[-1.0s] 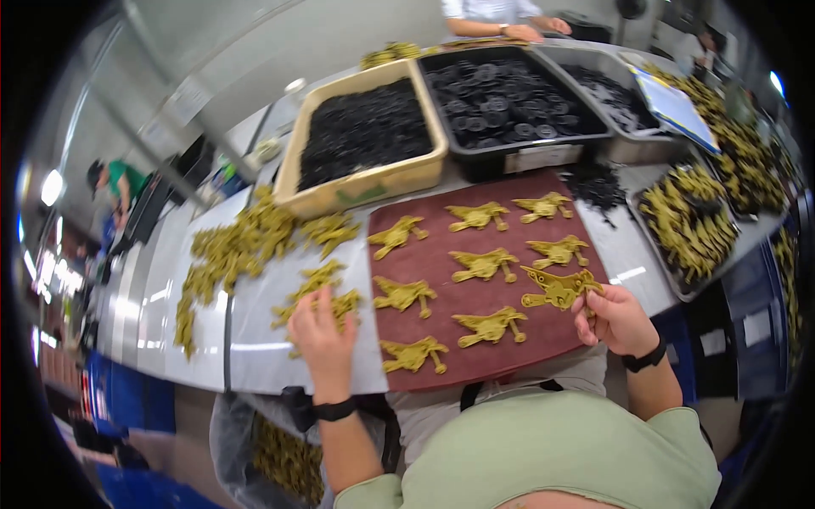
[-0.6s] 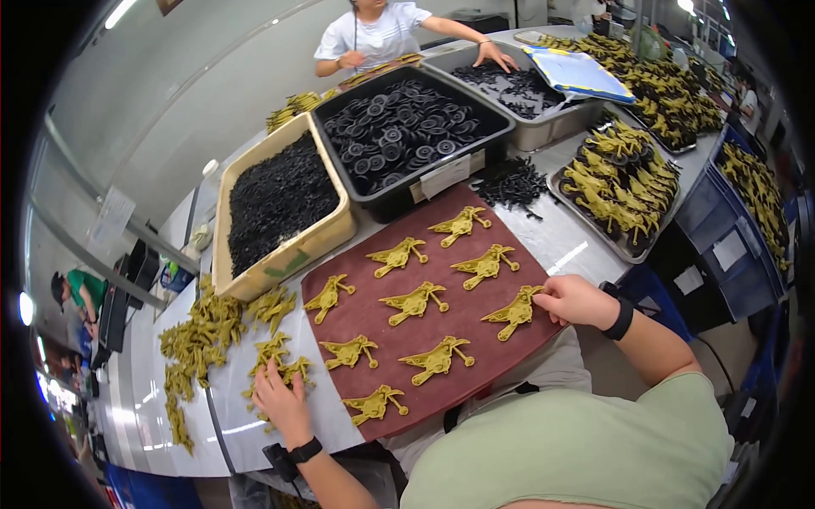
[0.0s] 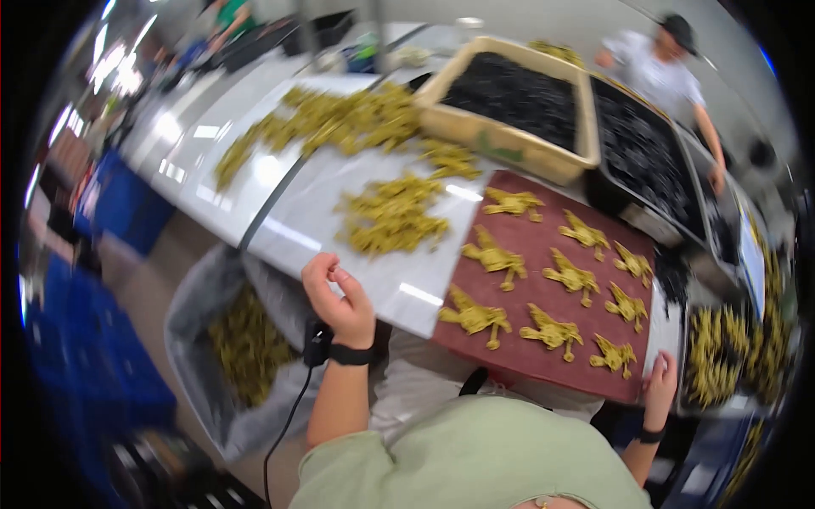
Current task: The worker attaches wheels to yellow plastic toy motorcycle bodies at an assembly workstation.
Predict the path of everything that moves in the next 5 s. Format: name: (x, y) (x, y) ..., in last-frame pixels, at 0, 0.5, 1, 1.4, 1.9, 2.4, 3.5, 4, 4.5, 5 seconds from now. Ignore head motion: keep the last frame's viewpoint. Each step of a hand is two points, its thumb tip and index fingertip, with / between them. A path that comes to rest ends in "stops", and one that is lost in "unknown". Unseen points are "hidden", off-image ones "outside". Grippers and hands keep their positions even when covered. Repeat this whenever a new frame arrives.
teal flip-top water bottle: hidden hidden hidden hidden hidden hidden (397, 396) (415, 390) (442, 382) (467, 470)
left hand: (342, 270)/(332, 255) (436, 311)/(433, 301) (467, 214)/(470, 208) (638, 189)/(640, 182) (607, 275)/(611, 263) (459, 297)/(458, 278) (454, 386)/(442, 339) (602, 425)/(636, 391) (540, 403)/(570, 376) (443, 454)/(444, 417)
right hand: (657, 359)/(656, 354) (681, 338)/(682, 332) (686, 348)/(689, 344) (662, 378)/(663, 374) (652, 375)/(653, 372) (654, 370)/(656, 366) (428, 435)/(425, 377) (422, 423)/(445, 356) (419, 448)/(453, 344) (553, 507)/(454, 455)

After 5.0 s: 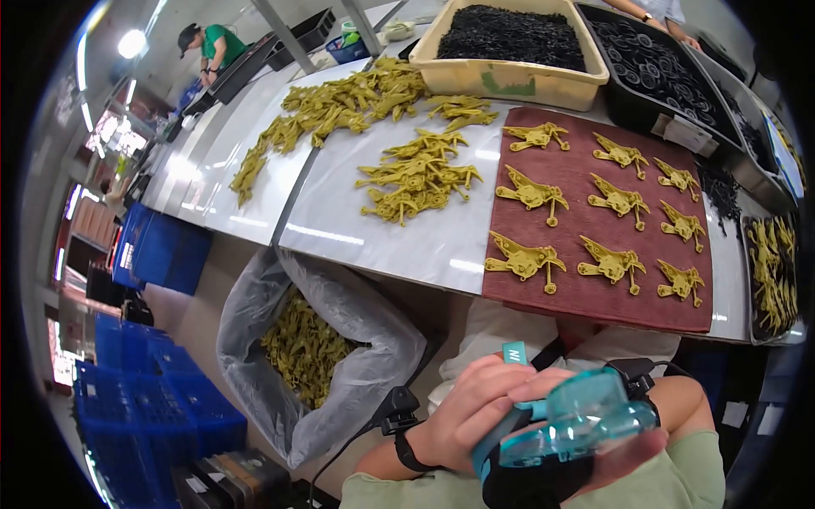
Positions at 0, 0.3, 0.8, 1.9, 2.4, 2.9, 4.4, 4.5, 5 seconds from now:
teal flip-top water bottle: (541, 439) (544, 445) (556, 436) (552, 433) (551, 434) (547, 432) (451, 345) (447, 339) (451, 325)
left hand: (513, 424)/(509, 378) (517, 428)/(522, 401) (526, 412)/(540, 391) (527, 417)/(533, 390) (523, 410)/(535, 394) (520, 411)/(528, 392) (484, 364)/(435, 324) (482, 356)/(437, 321) (477, 339)/(438, 306)
right hand: (645, 473)/(523, 422) (639, 485)/(515, 459) (540, 486)/(526, 456) (546, 480)/(532, 454) (551, 485)/(536, 458) (544, 485)/(527, 457) (461, 380)/(437, 346) (459, 369)/(437, 339) (462, 345)/(434, 315)

